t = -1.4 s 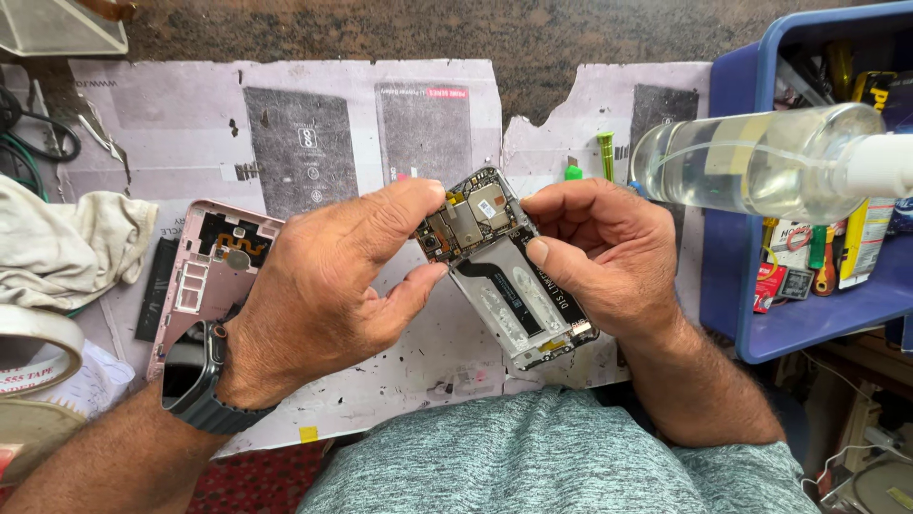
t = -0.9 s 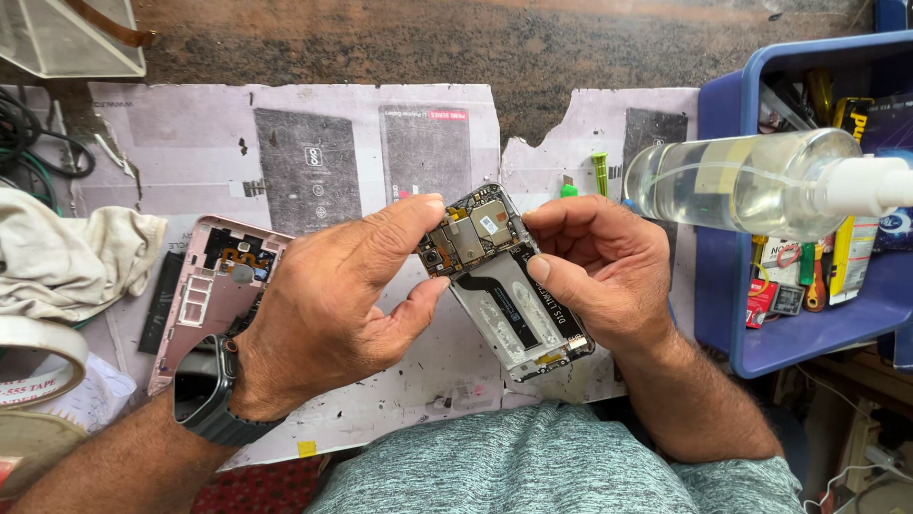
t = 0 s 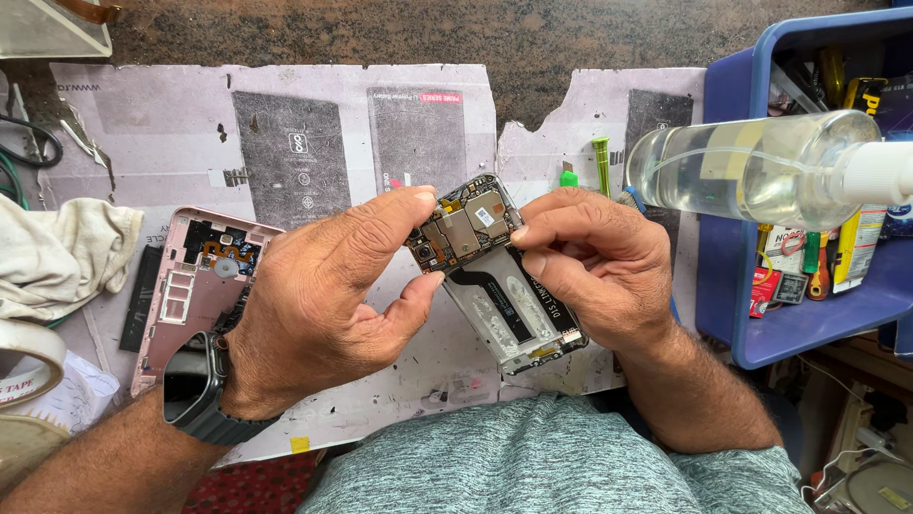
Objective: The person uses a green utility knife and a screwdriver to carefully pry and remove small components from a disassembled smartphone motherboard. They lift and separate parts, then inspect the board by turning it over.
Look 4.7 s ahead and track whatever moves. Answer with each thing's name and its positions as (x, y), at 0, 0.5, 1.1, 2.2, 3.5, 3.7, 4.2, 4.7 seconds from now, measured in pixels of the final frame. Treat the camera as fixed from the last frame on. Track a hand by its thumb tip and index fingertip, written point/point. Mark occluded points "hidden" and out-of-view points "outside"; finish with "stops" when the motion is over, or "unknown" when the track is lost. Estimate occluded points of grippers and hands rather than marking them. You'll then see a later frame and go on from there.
smartphone chassis with black ribbon cable: (499, 283) (499, 284) (504, 289) (508, 295) (508, 307) stops
smartphone motherboard: (462, 226) (461, 226) (463, 229) (452, 216) (415, 206) stops
left hand: (432, 281)/(425, 194) (431, 282)/(423, 193) (429, 286)/(424, 197) (400, 257)/(421, 203) (351, 222)/(410, 195) (349, 220)/(409, 199) (349, 218)/(417, 205) (351, 218)/(414, 229)
right hand: (534, 258)/(523, 239) (534, 262)/(526, 245) (535, 264)/(528, 246) (536, 272)/(531, 247) (537, 281)/(529, 257) stops

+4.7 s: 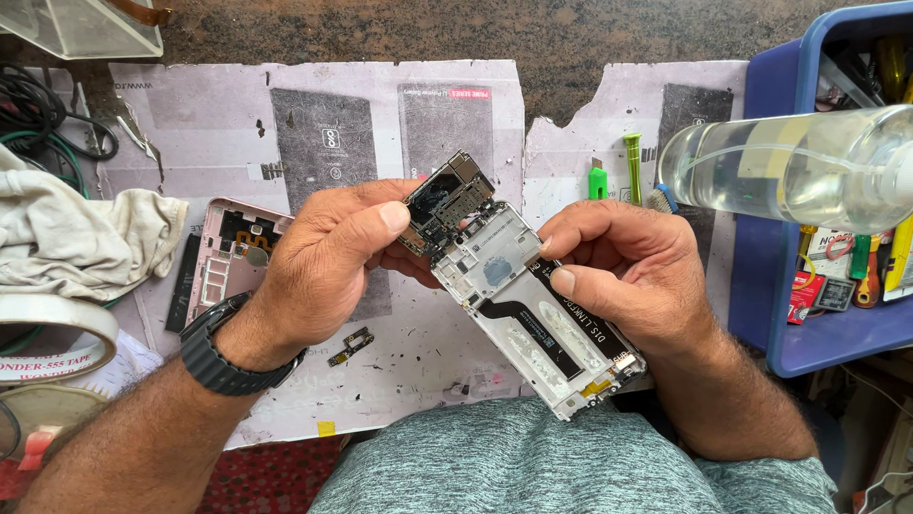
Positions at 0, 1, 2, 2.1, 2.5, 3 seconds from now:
left hand: (388, 209)/(447, 223) (391, 219)/(449, 216) (393, 220)/(452, 203) stops

